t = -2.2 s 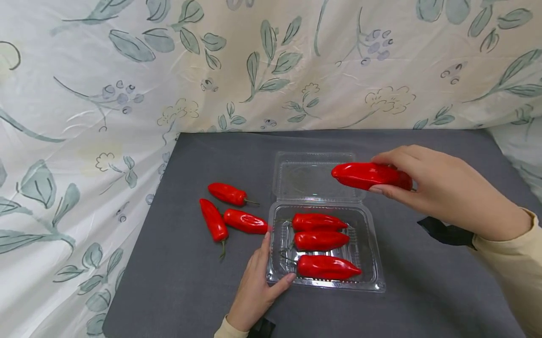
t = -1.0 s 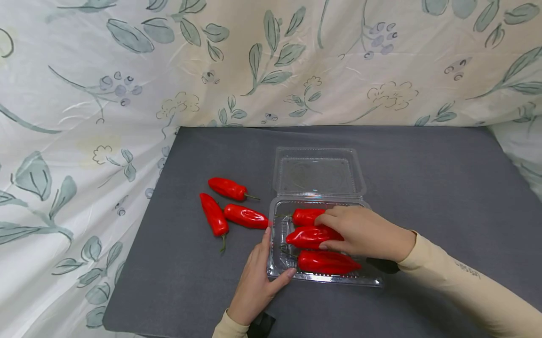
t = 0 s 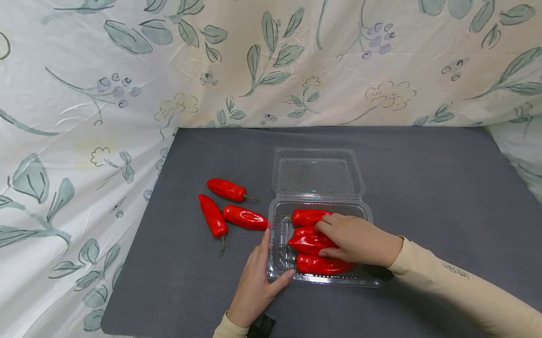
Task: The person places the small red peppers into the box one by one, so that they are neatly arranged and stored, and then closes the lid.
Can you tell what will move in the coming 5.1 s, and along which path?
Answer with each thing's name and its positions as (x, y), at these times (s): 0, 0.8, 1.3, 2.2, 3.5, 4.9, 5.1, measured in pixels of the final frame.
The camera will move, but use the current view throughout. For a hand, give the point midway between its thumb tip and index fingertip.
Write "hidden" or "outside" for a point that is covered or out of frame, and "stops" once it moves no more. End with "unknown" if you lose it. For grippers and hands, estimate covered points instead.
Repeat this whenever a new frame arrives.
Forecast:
clear plastic clamshell box: (321, 216) (321, 216) (325, 213) (347, 199) (343, 197) stops
small red pepper: (318, 244) (324, 244) (324, 244) (349, 224) stops
small red pepper: (213, 216) (213, 216) (213, 216) (213, 216) (213, 216) (205, 215) (201, 207)
left hand: (285, 250) (285, 250) (291, 246) (314, 228) (198, 207) (204, 205) (201, 198)
right hand: (323, 249) (356, 219) (380, 234) (390, 220) stops

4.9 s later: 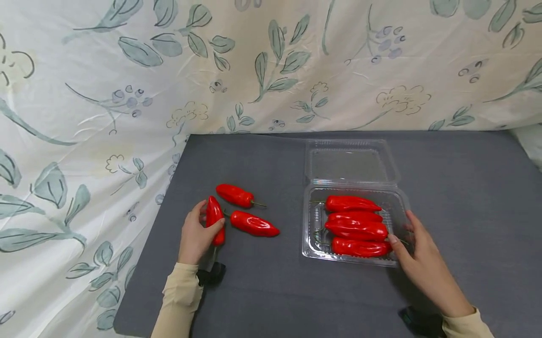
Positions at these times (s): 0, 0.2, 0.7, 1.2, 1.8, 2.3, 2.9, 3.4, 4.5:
small red pepper: (215, 221) (211, 213) (221, 182) (268, 156) (340, 162) (361, 180) (363, 200) (358, 205) (352, 204)
left hand: (214, 210) (211, 204) (224, 177) (273, 154) (341, 162) (363, 180) (368, 201) (368, 200) (245, 163)

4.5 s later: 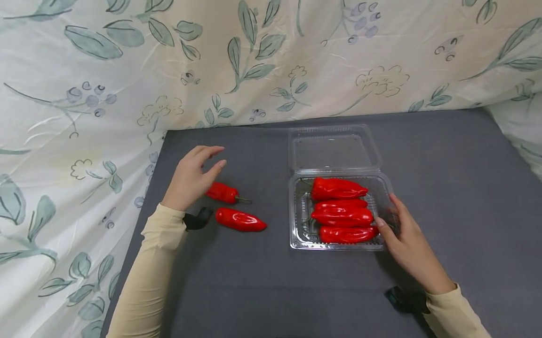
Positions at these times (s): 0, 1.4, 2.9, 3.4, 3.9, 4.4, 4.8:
small red pepper: (220, 192) (220, 193) (218, 184) (233, 177) (277, 177) (313, 180) (343, 209)
left hand: (226, 157) (224, 194) (223, 185) (240, 178) (283, 178) (322, 183) (348, 210)

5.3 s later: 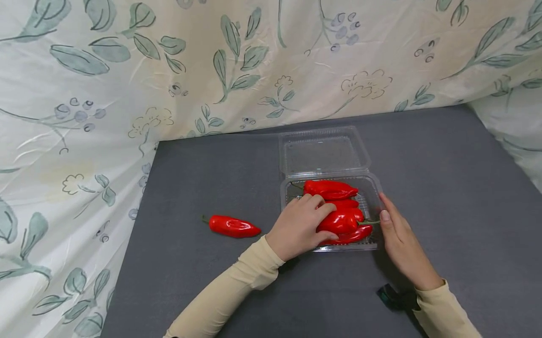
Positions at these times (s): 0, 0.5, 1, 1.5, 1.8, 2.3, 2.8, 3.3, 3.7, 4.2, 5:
small red pepper: (334, 222) (334, 227) (334, 232) stops
small red pepper: (234, 226) (234, 226) (234, 226) (234, 226) (234, 226) (234, 226) (234, 226) (234, 226) (232, 228) (230, 227) (247, 204)
left hand: (338, 225) (342, 231) (342, 233) (333, 226) (313, 208) (267, 189) (232, 201) (229, 223) (228, 228) (225, 227) (240, 205)

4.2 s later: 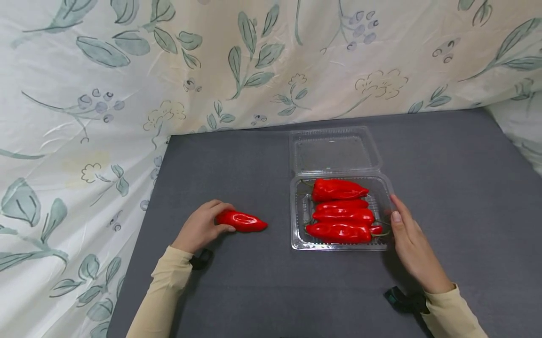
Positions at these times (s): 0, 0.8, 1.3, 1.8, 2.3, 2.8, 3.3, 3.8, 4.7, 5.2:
clear plastic clamshell box: (340, 190) (340, 190) (340, 190) (340, 190) (340, 190) (340, 190) (340, 190) (340, 190) (316, 194) (306, 196)
small red pepper: (344, 216) (344, 216) (344, 216) (344, 216) (344, 216) (344, 216) (344, 216) (344, 216) (318, 222) (307, 224)
small red pepper: (339, 191) (339, 191) (339, 191) (339, 191) (339, 191) (339, 191) (339, 191) (339, 191) (316, 190) (304, 193)
small red pepper: (340, 232) (340, 232) (340, 232) (340, 232) (340, 232) (340, 232) (340, 232) (340, 232) (317, 236) (304, 238)
small red pepper: (241, 222) (261, 199) (286, 187) (323, 182) (353, 197) (352, 200) (352, 203) (348, 199) (322, 205) (308, 207)
left hand: (236, 222) (252, 200) (277, 187) (312, 181) (343, 197) (344, 200) (343, 203) (330, 199) (267, 193) (252, 192)
right hand: (395, 206) (395, 205) (395, 205) (396, 206) (395, 207) (396, 204) (398, 204) (396, 205) (365, 210) (351, 211)

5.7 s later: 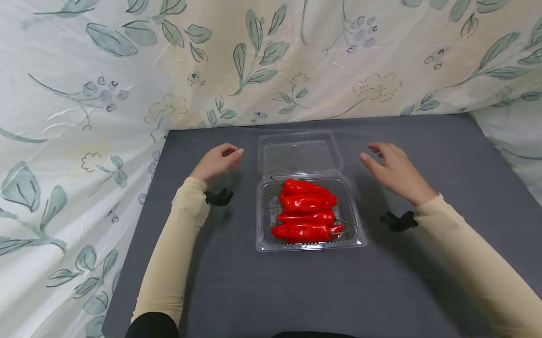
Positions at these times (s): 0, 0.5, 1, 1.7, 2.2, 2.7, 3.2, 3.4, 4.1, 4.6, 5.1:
clear plastic clamshell box: (306, 192) (306, 192) (307, 191) (305, 187) (307, 204) (306, 209) (306, 212) (305, 212) (310, 208) (313, 208) hidden
left hand: (244, 153) (256, 151) (261, 152) (242, 130) (246, 189) (255, 224) (261, 236) (262, 239) (267, 242) (270, 242) unknown
right hand: (366, 152) (338, 149) (338, 149) (356, 118) (381, 169) (368, 213) (360, 231) (361, 231) (361, 241) (363, 242) unknown

